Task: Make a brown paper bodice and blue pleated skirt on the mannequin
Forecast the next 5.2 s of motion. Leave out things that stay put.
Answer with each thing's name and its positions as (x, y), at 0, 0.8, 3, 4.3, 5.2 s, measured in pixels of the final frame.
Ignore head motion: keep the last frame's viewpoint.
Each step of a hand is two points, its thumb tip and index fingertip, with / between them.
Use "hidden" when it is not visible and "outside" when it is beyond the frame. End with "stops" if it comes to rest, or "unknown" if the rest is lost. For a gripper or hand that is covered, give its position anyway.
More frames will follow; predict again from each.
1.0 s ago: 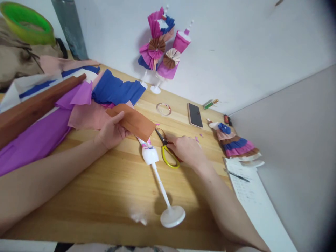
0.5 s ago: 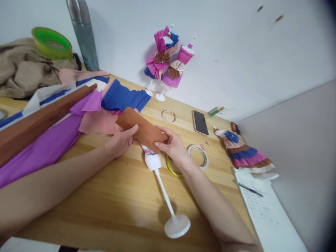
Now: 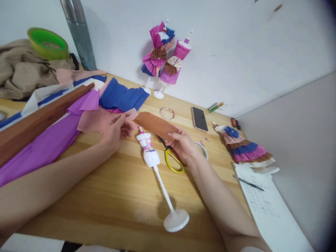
brown crepe paper piece: (156, 127) (152, 126) (145, 138) (183, 129) (157, 130)
small white mannequin on a stand: (152, 159) (157, 159) (148, 153) (155, 140) (161, 152)
left hand: (127, 116)/(130, 117) (149, 150)/(157, 147) (154, 142)/(162, 137) (158, 131)/(155, 115) (167, 149)/(167, 135)
right hand: (166, 135)/(166, 129) (164, 144)/(155, 128) (164, 141)/(162, 142) (219, 124)/(218, 126) (204, 139)/(172, 129)

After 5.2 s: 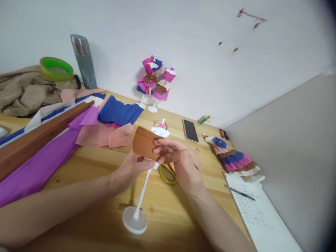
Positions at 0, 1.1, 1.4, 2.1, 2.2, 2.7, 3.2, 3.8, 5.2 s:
brown crepe paper piece: (148, 144) (154, 143) (153, 143) (153, 143) (153, 143) (153, 137) (148, 128) (144, 155) (143, 156)
small white mannequin on a stand: (151, 163) (149, 161) (149, 162) (148, 162) (148, 161) (147, 157) (141, 147) (134, 146) (130, 157)
left hand: (158, 160)/(158, 147) (150, 146)/(156, 140) (147, 146)/(149, 139) (149, 145)/(148, 135) (148, 144)/(148, 134) (147, 140)/(148, 132) (141, 132)/(141, 127) (136, 153)/(146, 149) (136, 165)/(146, 160)
right hand: (183, 151)/(160, 143) (170, 143)/(172, 147) (170, 143)/(172, 146) (180, 140)/(171, 143) (183, 141)/(167, 140) (165, 147)/(161, 148) (176, 141)/(179, 144) (164, 150)/(164, 144) (154, 171)/(150, 172)

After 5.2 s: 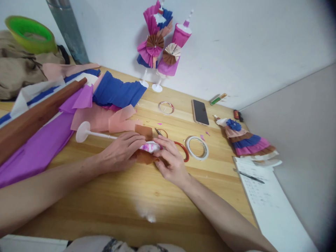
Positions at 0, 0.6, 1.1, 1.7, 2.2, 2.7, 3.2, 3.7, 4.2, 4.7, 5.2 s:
brown crepe paper piece: (145, 142) (144, 149) (143, 154) (144, 153) (144, 153) (145, 152) (145, 151) (145, 138) stops
left hand: (138, 151)/(149, 146) (137, 150)/(146, 148) (129, 148)/(144, 147) (130, 149)/(146, 149) (130, 153)/(146, 151) (136, 150)/(148, 150) (135, 148)/(146, 149) (141, 152)/(146, 149) (139, 150)/(147, 146) (140, 145)/(144, 146) (139, 144)/(140, 149)
right hand: (158, 157)/(154, 159) (157, 159)/(152, 161) (156, 159)/(151, 161) (156, 158)/(153, 161) (158, 158)/(153, 160) (158, 156)/(154, 158) (156, 159)/(156, 159) (154, 155)/(157, 158) (154, 149)/(157, 154) (154, 147)/(159, 149) (154, 147)/(154, 150)

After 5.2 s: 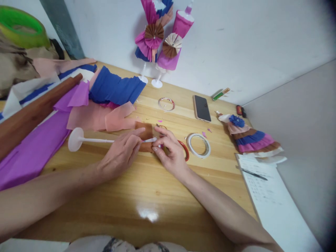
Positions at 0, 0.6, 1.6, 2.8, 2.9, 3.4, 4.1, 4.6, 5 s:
brown crepe paper piece: (146, 138) (146, 137) (147, 137) (148, 141) (148, 143) (148, 147) stops
left hand: (138, 143)/(139, 148) (137, 148)/(143, 146) (138, 150)/(142, 152) (139, 152)/(145, 151) (140, 153)/(146, 152) (142, 152)/(146, 150) (142, 149)/(140, 153) (141, 150)/(141, 149) (140, 149)/(149, 139)
right hand: (155, 146)/(154, 149) (155, 145)/(151, 146) (156, 135)/(152, 132) (151, 135)/(147, 137) (149, 138)/(146, 139) (151, 141)/(148, 143) (154, 150)/(148, 149) (151, 152)/(148, 150) (152, 151)/(148, 150)

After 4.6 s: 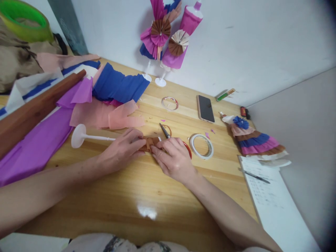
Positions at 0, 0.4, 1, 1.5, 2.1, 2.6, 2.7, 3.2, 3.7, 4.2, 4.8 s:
brown crepe paper piece: (150, 144) (150, 144) (150, 144) (150, 145) (149, 145) (149, 144) (150, 145) (149, 143) (149, 145) (152, 146) (160, 139)
left hand: (144, 149)/(144, 148) (143, 147)/(153, 139) (144, 148)/(144, 150) (144, 147)/(144, 150) (145, 148)/(155, 137) (141, 144)/(151, 135) (142, 145)/(152, 135) (142, 143)/(152, 135) (141, 144)/(145, 148) (143, 149)/(143, 152) (145, 142)/(151, 136)
right hand: (154, 151)/(151, 149) (155, 151)/(151, 149) (156, 151)/(150, 149) (156, 152)/(151, 144) (154, 147)/(151, 148) (155, 144)/(152, 147) (156, 142)/(154, 147) (153, 147)/(151, 149) (153, 150)/(150, 151) (165, 147)/(159, 145) (194, 126)/(189, 120)

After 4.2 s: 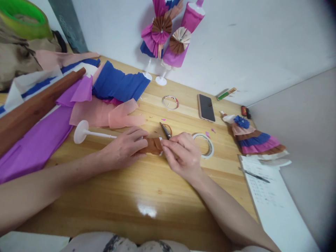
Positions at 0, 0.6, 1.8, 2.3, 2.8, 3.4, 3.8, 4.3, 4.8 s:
brown crepe paper piece: (152, 146) (160, 138) (174, 112) (180, 118) (192, 119) (204, 120) (196, 121) (187, 101) (178, 97)
small white mannequin on a stand: (135, 142) (137, 136) (161, 134) (167, 140) (173, 143) (169, 137) (167, 134) (169, 130) (165, 127)
left hand: (143, 148)/(143, 151) (146, 141)/(151, 136) (161, 109)/(174, 116) (165, 115)/(178, 122) (176, 119)/(178, 128) (182, 145)/(188, 123) (180, 139)/(184, 122) (171, 112)/(174, 105) (168, 108)/(168, 103)
right hand: (165, 146)/(159, 144) (195, 125)/(190, 119) (196, 109)/(199, 93) (201, 108)/(208, 99) (218, 109)/(228, 97) (227, 127)/(267, 107) (228, 117)/(240, 117) (230, 120)/(254, 99) (176, 119)/(182, 119)

